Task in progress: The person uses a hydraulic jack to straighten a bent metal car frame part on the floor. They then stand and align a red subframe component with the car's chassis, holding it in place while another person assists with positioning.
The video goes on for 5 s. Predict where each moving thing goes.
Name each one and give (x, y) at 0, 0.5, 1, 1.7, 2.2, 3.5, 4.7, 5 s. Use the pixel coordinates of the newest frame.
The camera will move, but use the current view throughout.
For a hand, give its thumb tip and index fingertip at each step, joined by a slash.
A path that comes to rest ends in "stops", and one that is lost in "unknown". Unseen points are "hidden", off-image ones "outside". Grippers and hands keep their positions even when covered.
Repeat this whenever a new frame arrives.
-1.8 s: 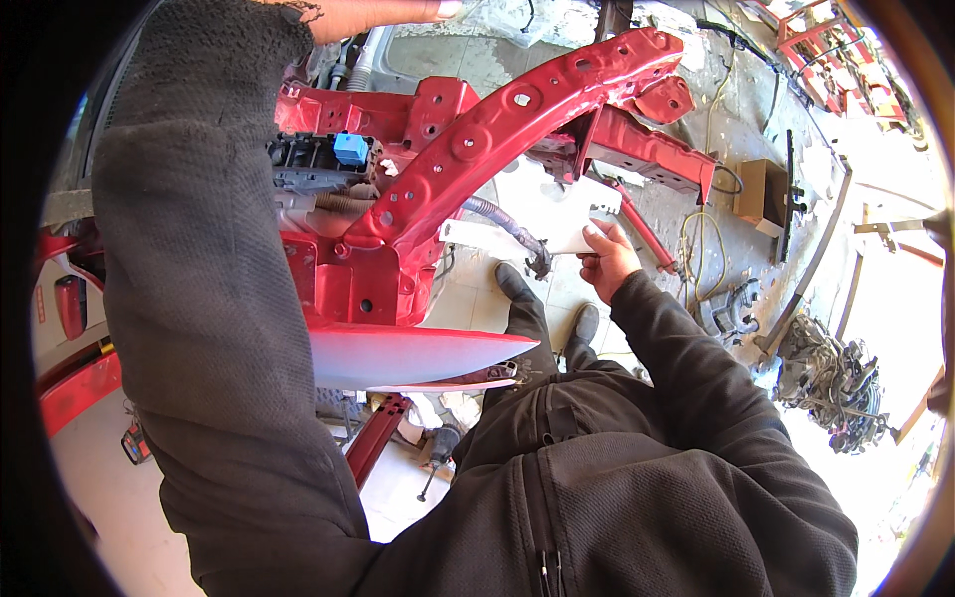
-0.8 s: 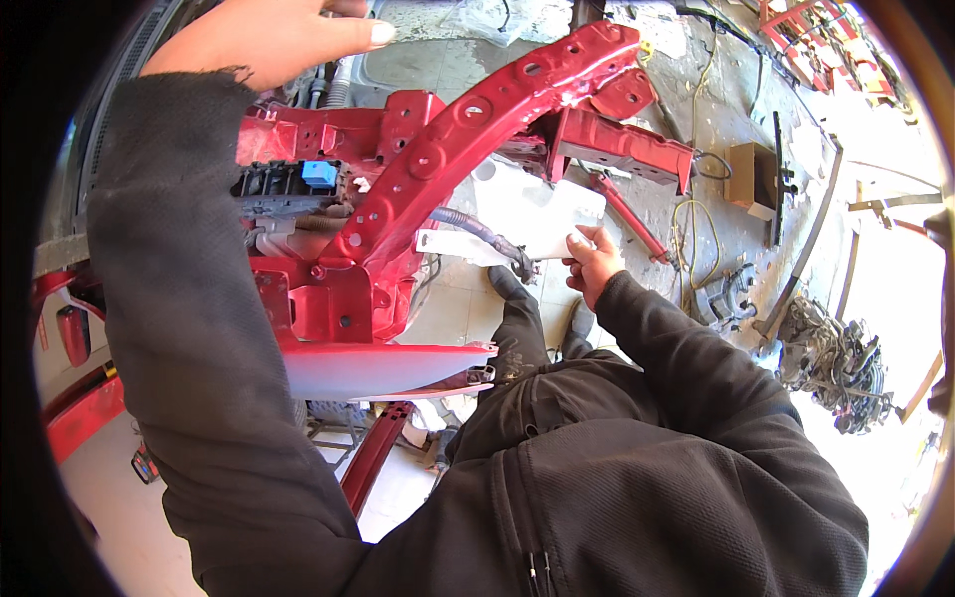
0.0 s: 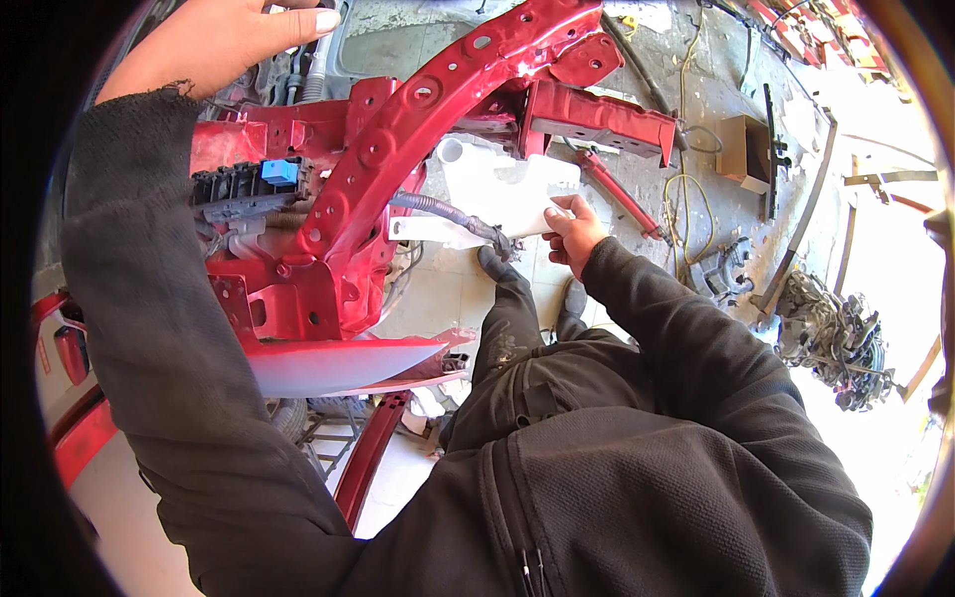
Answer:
left hand: (327, 31)/outside (328, 38)/outside (343, 33)/outside (336, 37)/outside (351, 29)/outside (351, 30)/outside (368, 45)/outside (344, 37)/outside
right hand: (544, 210)/(546, 204) (524, 210)/(552, 191) (516, 217)/(542, 200) (542, 236)/(556, 203) (539, 233)/(551, 193) (535, 191)/(527, 198) (530, 197)/(524, 197) (524, 202)/(519, 197)

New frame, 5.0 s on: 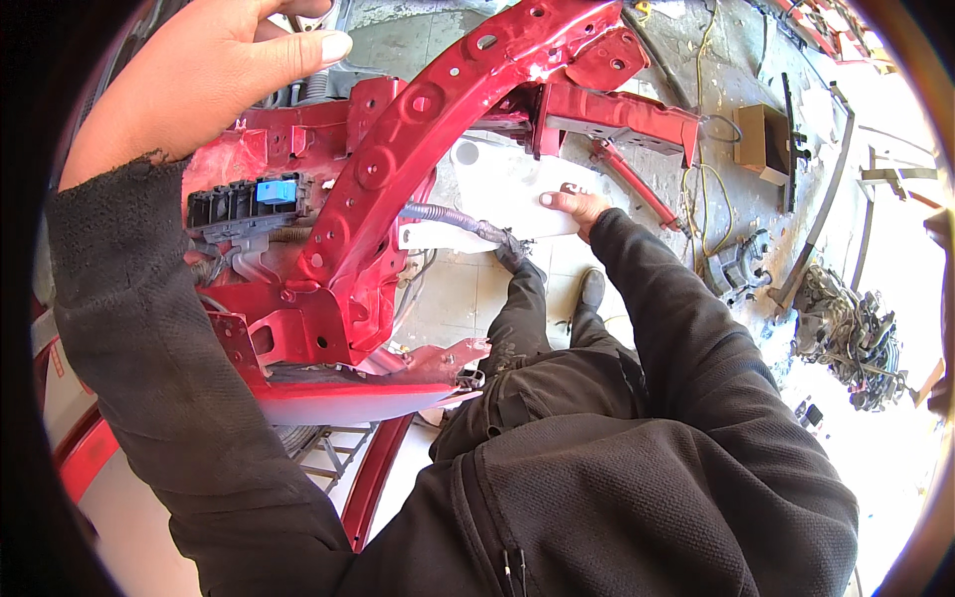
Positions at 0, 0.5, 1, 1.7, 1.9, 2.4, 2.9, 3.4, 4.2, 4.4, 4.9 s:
left hand: (325, 47)/outside (360, 49)/outside (394, 65)/outside (326, 56)/outside (335, 47)/outside (335, 38)/outside (292, 50)/outside (336, 57)/outside (331, 43)/outside (333, 41)/outside (330, 34)/outside
right hand: (539, 200)/(534, 194) (541, 201)/(533, 198) (552, 202)/(546, 199) (588, 149)/(581, 150) (587, 144)/(579, 145) (583, 143)/(578, 148) (573, 140)/(569, 146) (576, 139)/(571, 147) (609, 262)/(622, 271) (637, 271)/(647, 263) (610, 93)/(627, 76)

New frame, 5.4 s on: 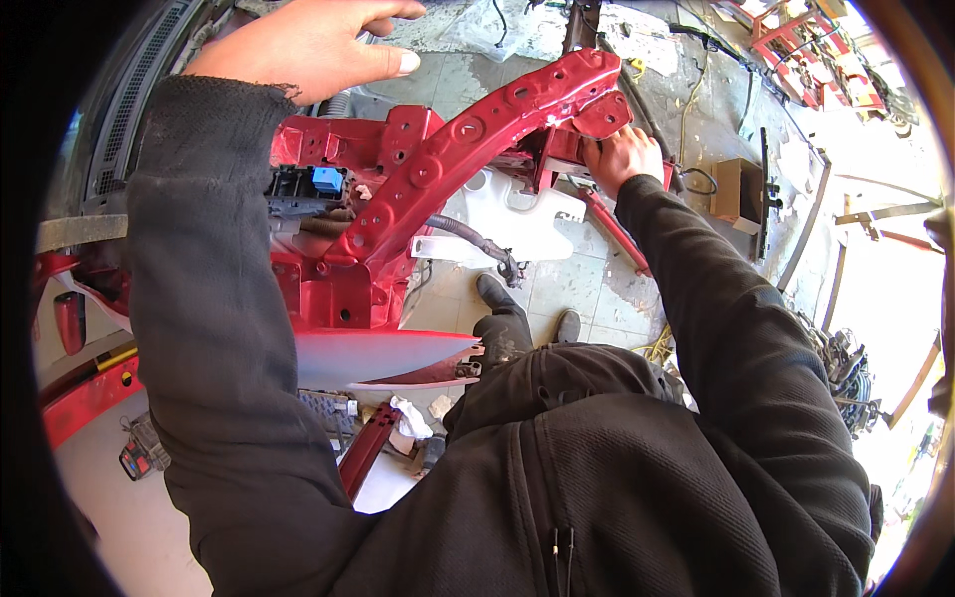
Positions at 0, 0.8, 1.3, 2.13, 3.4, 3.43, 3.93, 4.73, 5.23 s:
left hand: (415, 65)/(406, 16) (400, 62)/(387, 16) (409, 60)/(398, 10) (388, 59)/(408, 9) (395, 67)/(412, 11) (395, 67)/(413, 11) (397, 72)/(409, 15) (401, 74)/(408, 19) unknown

